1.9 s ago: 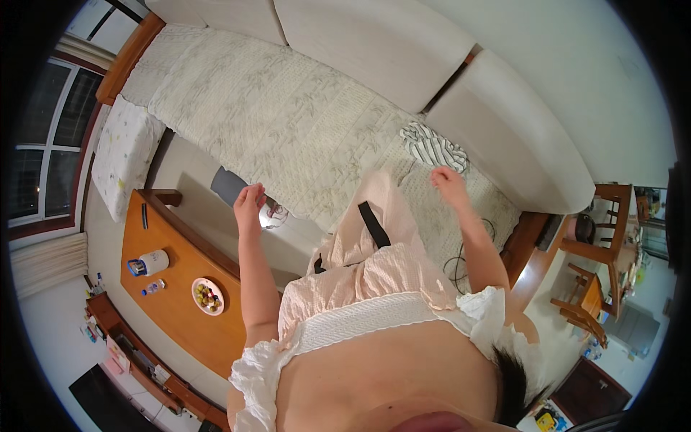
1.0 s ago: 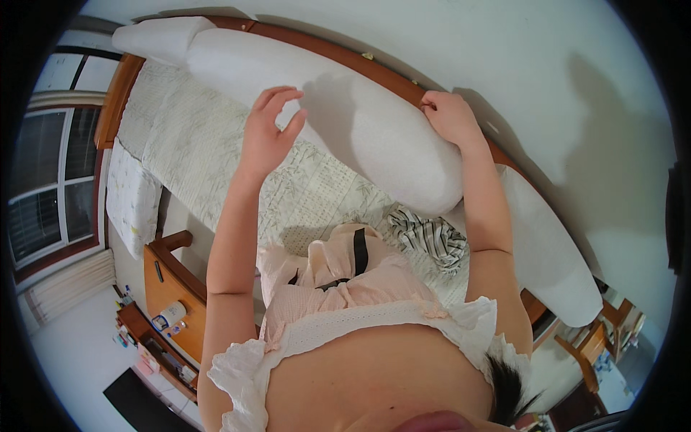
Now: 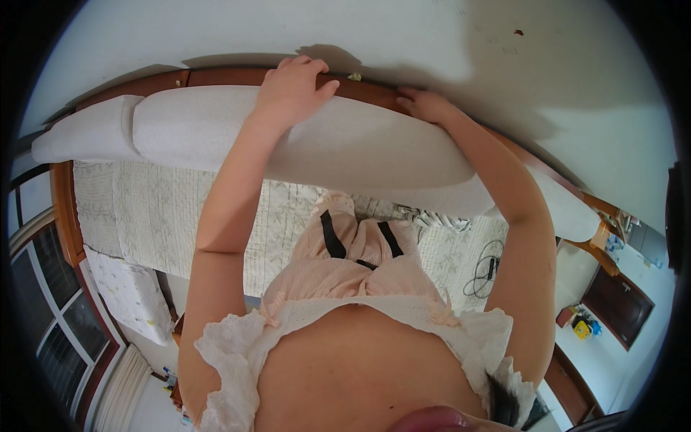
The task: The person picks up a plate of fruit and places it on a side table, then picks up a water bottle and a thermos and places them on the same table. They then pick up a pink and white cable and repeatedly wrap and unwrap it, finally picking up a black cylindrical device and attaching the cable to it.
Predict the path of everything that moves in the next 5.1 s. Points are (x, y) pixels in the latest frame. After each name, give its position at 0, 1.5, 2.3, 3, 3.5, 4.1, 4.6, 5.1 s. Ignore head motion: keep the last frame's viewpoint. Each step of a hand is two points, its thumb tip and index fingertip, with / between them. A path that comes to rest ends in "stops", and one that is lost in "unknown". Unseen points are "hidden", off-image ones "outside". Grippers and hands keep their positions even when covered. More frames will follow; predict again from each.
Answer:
small greenish fruit scraps: (355, 77) hidden (281, 169) (185, 182) (499, 135) (577, 299) (568, 307) hidden
left hand: (332, 82)/(321, 66) (364, 137)/(364, 135) (116, 148)/(116, 148) (114, 113)/(117, 111) (404, 63)/(410, 58) (616, 281)/(618, 283) (617, 271)/(621, 264) (584, 319)/(587, 306)
right hand: (400, 100)/(401, 90) (386, 126)/(370, 128) (262, 145)/(266, 157) (170, 151)/(173, 160) (502, 107)/(490, 120) (581, 290)/(578, 297) (571, 300)/(567, 305) (547, 316)/(544, 319)

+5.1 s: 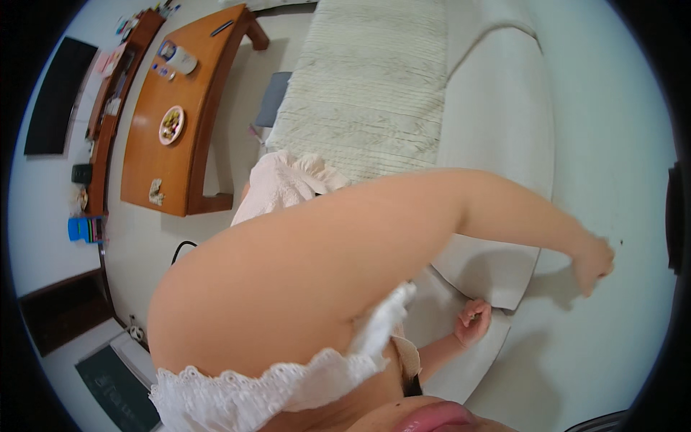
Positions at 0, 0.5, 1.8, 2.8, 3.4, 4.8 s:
small greenish fruit scraps: hidden hidden (106, 273) (81, 273) (79, 289) (144, 393)
left hand: (581, 291)/(593, 271) (180, 162)/(184, 158) (107, 266)/(105, 267) (78, 285)/(79, 281) (82, 316)/(82, 314) (141, 407)/(141, 406)
right hand: (490, 308)/(479, 312) (253, 196)/(248, 201) (104, 265)/(104, 269) (81, 272)/(81, 273) (79, 290)/(80, 291) (143, 394)/(144, 393)

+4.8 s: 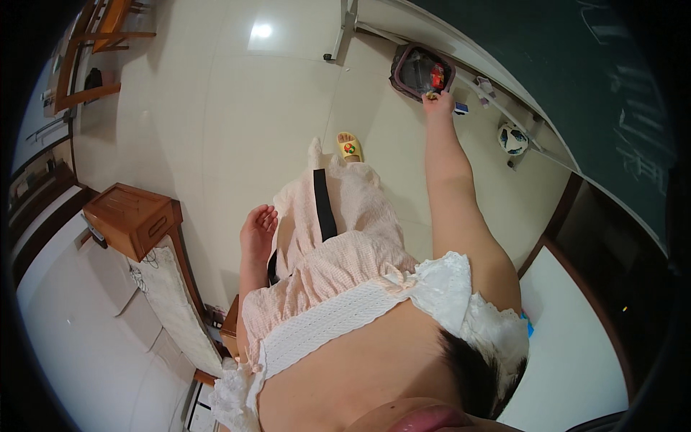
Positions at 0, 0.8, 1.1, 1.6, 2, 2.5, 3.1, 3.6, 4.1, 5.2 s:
left hand: (257, 211)/(265, 208) (234, 285)/(234, 275) (251, 334)/(246, 326) (285, 374)/(284, 371) (249, 370)/(248, 365) (229, 378)/(229, 375) (237, 386)/(236, 384) (241, 383)/(240, 382) (239, 383)/(239, 381) (245, 395)/(244, 392)
right hand: (439, 92)/(437, 92) (342, 176)/(344, 178) (289, 193)/(295, 193) (239, 302)/(245, 300) (217, 290)/(219, 288) (200, 343)/(201, 342) (216, 359)/(217, 358) (232, 373)/(233, 371) (236, 372)/(236, 371) (230, 393)/(230, 392)

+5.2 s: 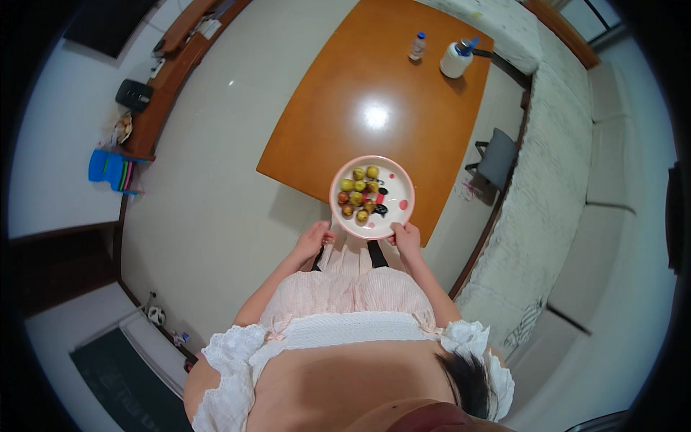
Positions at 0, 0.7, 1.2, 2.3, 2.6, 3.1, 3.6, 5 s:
pink-rimmed plate of fruit: (371, 197) (273, 227) (212, 252) (106, 123) (122, 99) (148, 63) (167, 47) (188, 40)
left hand: (323, 224)/(330, 225) (226, 262)/(233, 257) (173, 285)/(179, 281) (84, 140)/(90, 138) (103, 126)/(106, 128) (117, 99)/(119, 102) (132, 71)/(132, 76) (140, 69)/(139, 75)
right hand: (393, 224)/(390, 229) (270, 263)/(272, 265) (195, 274)/(200, 281) (91, 112)/(91, 115) (110, 92)/(110, 95) (138, 62)/(138, 64) (161, 47)/(160, 49) (171, 51)/(171, 53)

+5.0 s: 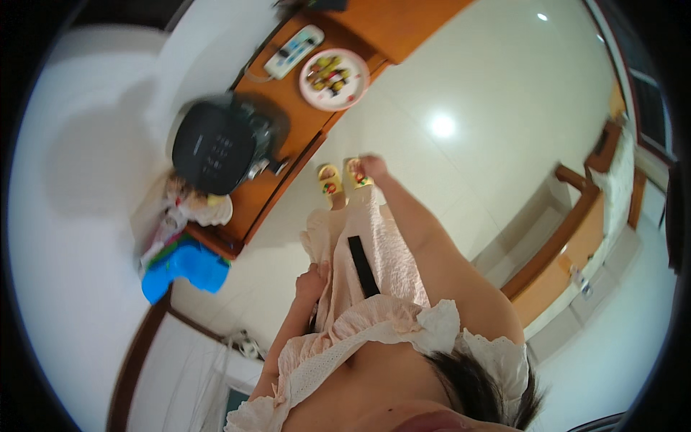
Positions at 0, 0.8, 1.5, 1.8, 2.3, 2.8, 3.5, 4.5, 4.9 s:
clear water bottle with blue cap: (579, 260) (579, 260) (579, 260) (579, 260) (579, 260) (577, 256) (601, 265) (602, 254) (595, 254)
left hand: (326, 266)/(316, 269) (472, 259)/(444, 254) (559, 270)/(553, 260) (583, 264)/(580, 257) (596, 257)/(594, 251) (601, 268)/(599, 264) (608, 289)/(613, 282) (613, 279)/(618, 273) (613, 281)/(618, 274)
right hand: (359, 160)/(358, 162) (500, 291)/(496, 287) (540, 303)/(538, 300) (553, 297)/(551, 295) (591, 284)/(590, 286) (593, 275)/(594, 274) (616, 295)/(615, 292) (598, 281)/(596, 281) (601, 285)/(598, 285)

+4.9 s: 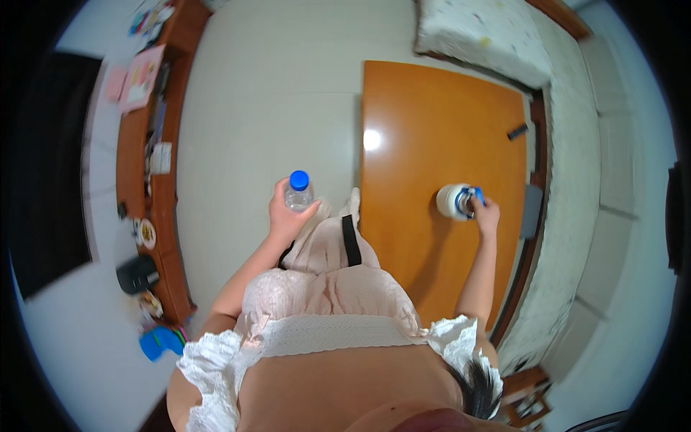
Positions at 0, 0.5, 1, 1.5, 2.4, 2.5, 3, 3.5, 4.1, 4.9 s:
clear water bottle with blue cap: (299, 191) (253, 255) (230, 326) (212, 351) (203, 377) (206, 379) (207, 379) (201, 374) (189, 357) (152, 314)
white thermos with blue handle: (458, 202) (308, 245) (240, 249) (198, 272) (164, 331) (166, 331) (166, 330) (164, 329) (158, 336) (158, 336)
left hand: (317, 202)/(294, 181) (235, 295)/(214, 288) (209, 347)/(207, 352) (183, 359)/(186, 367) (176, 383)/(182, 389) (178, 385)/(185, 390) (178, 383)/(184, 388) (172, 378)/(178, 383) (165, 367)/(169, 372) (169, 360)/(172, 359)
right hand: (475, 198)/(475, 203) (287, 253)/(294, 260) (211, 260)/(214, 261) (183, 281)/(182, 281) (151, 331)/(154, 333) (153, 331)/(157, 333) (154, 328)/(157, 331) (153, 325)/(156, 328) (156, 364)/(159, 363) (142, 334)/(140, 331)

